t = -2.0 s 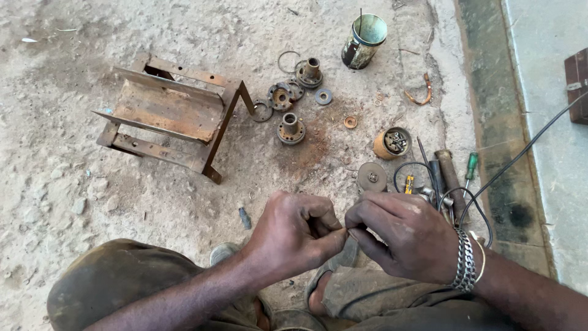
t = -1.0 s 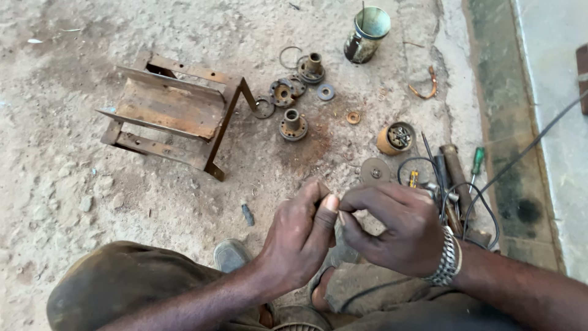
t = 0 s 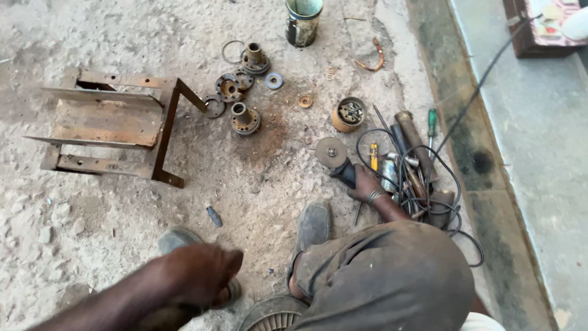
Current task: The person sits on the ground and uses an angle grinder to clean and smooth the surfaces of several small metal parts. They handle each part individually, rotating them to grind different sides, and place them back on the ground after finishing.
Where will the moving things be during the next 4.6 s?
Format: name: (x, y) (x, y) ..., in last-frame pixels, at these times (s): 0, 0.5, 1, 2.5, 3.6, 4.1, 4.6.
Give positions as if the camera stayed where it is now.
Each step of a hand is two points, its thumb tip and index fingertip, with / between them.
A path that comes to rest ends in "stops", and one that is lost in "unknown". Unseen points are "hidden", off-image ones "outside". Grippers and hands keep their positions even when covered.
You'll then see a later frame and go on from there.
angle grinder: (343, 166) (350, 160) (301, 117) (339, 154) (305, 162) (319, 148) (295, 143)
flanged metal hub: (244, 119) (244, 119) (244, 119) (244, 119) (238, 154) (240, 163) (252, 166)
left hand: (222, 287)/(221, 275) (352, 219)/(335, 182) (338, 148)/(333, 135) (301, 195)/(306, 190) (243, 167)/(232, 154) (242, 173)/(234, 163) (256, 179)/(250, 167)
right hand: (349, 190)/(355, 167) (338, 175)/(345, 164) (364, 179)/(366, 174) (339, 172)/(333, 169) (310, 184)/(320, 164) (319, 169)/(333, 152) (301, 165)/(312, 142)

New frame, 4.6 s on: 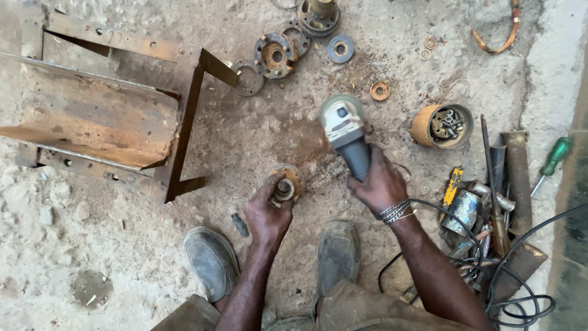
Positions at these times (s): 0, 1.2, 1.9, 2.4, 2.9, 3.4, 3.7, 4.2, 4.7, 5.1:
angle grinder: (349, 143) (413, 98) (368, 185) (367, 189) (345, 194) (336, 163) (340, 188) (344, 178) (338, 162) (337, 163)
flanged metal hub: (285, 186) (277, 185) (281, 179) (309, 153) (302, 152) (296, 160) stops
left hand: (287, 191)/(280, 174) (284, 192)/(269, 172) (285, 179)/(275, 164) (314, 162)/(303, 141) (302, 167)/(297, 142) (295, 166)/(298, 145) (298, 166)/(298, 146) (294, 166)/(293, 149) (302, 165)/(296, 145) (297, 167)/(297, 145)
right hand: (350, 181)/(374, 144) (398, 135)/(431, 108) (366, 224)/(387, 184) (356, 223)/(379, 188) (342, 228)/(364, 188) (340, 200)/(357, 157) (341, 222)/(360, 179) (352, 211)/(363, 165) (346, 198)/(362, 154) (342, 200)/(358, 155)

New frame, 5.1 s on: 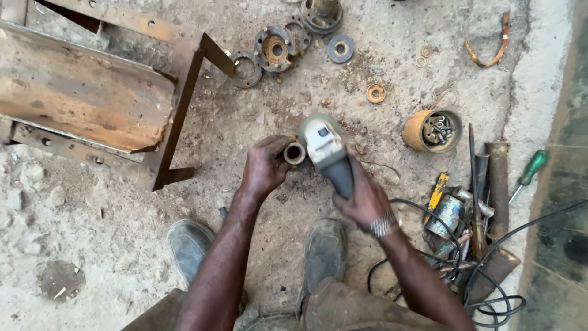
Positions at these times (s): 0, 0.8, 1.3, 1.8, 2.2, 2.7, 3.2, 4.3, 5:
angle grinder: (331, 159) (354, 181) (340, 177) (343, 165) (339, 152) (344, 166) (342, 143) (333, 145) (332, 141)
flanged metal hub: (294, 152) (305, 143) (306, 144) (305, 144) (305, 150) (303, 144) (300, 148) stops
left hand: (291, 160)/(292, 138) (304, 158)/(304, 134) (308, 158)/(303, 134) (305, 157)/(302, 134) (305, 160)/(305, 137) (312, 161)/(300, 134) (306, 157)/(299, 135) (297, 159)/(296, 137) (296, 159)/(293, 139)
right hand: (334, 196)/(351, 152) (349, 218)/(375, 178) (335, 211)/(360, 174) (345, 201)/(363, 157) (347, 189)/(362, 145) (350, 199)/(363, 153) (347, 181)/(361, 134) (347, 180)/(354, 128) (356, 176)/(353, 124)

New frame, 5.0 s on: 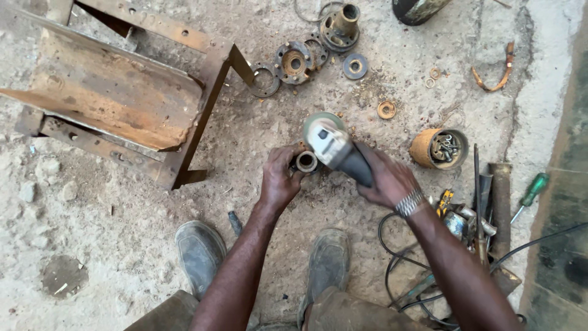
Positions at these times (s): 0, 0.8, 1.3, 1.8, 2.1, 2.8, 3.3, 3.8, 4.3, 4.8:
angle grinder: (340, 154) (360, 191) (347, 173) (354, 166) (335, 148) (366, 195) (356, 187) (359, 168) (381, 176) (364, 172)
flanged metal hub: (306, 161) (311, 160) (310, 161) (307, 161) (309, 163) (316, 160) (320, 155) stops
left hand: (304, 169)/(303, 149) (311, 173)/(311, 149) (310, 173)/(307, 152) (307, 172)/(304, 151) (307, 174)/(306, 151) (320, 165)/(317, 147) (318, 163)/(321, 144) (318, 164)/(318, 145) (319, 172)/(311, 148) (322, 174)/(311, 152)
right hand: (361, 188)/(360, 139) (358, 228)/(380, 185) (351, 208)/(367, 163) (371, 201)/(368, 155) (359, 181)/(352, 135) (372, 229)/(387, 186) (359, 221)/(378, 179) (366, 204)/(377, 159) (374, 220)/(398, 176) (357, 210)/(382, 161)

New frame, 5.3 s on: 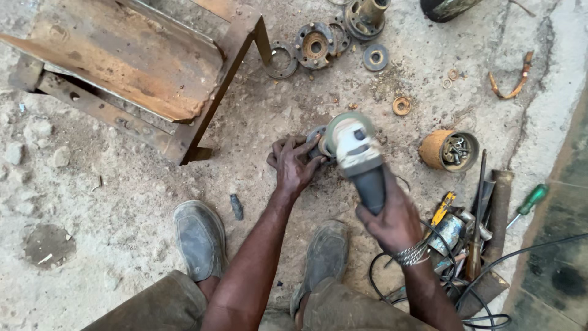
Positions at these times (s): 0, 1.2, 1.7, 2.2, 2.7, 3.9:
angle grinder: (361, 165) (368, 173) (405, 193) (364, 188) (372, 193) (355, 203)
flanged metal hub: (321, 144) (323, 145) (329, 147) (333, 148) (319, 161) (311, 164)
left hand: (326, 164)/(317, 142) (326, 165)/(316, 142) (333, 165)/(324, 133) (332, 161)/(334, 135) (314, 173)/(309, 155) (318, 177)/(311, 153)
right hand: (357, 208)/(385, 161) (362, 213)/(390, 168) (384, 224)/(406, 194) (355, 221)/(382, 187) (362, 227)/(390, 192) (350, 238)/(376, 199)

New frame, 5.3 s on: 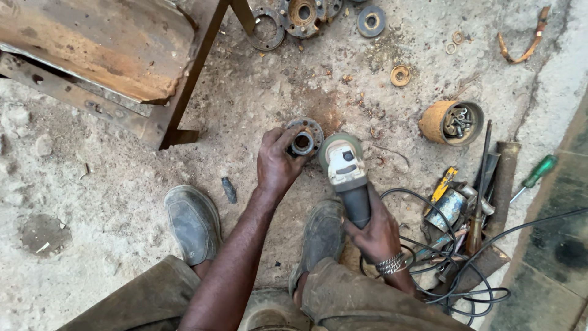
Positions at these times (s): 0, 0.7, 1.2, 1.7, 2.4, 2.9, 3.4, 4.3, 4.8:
angle grinder: (350, 184) (324, 120) (374, 170) (352, 176) (351, 154) (332, 118) (353, 184) (348, 171) (346, 174)
right hand: (344, 220)/(369, 177) (342, 158)/(345, 105) (366, 205)/(395, 165) (348, 214)/(376, 173) (353, 190)/(373, 142) (350, 157)/(351, 103) (358, 218)/(373, 171) (346, 208)/(370, 164) (344, 210)/(368, 167)

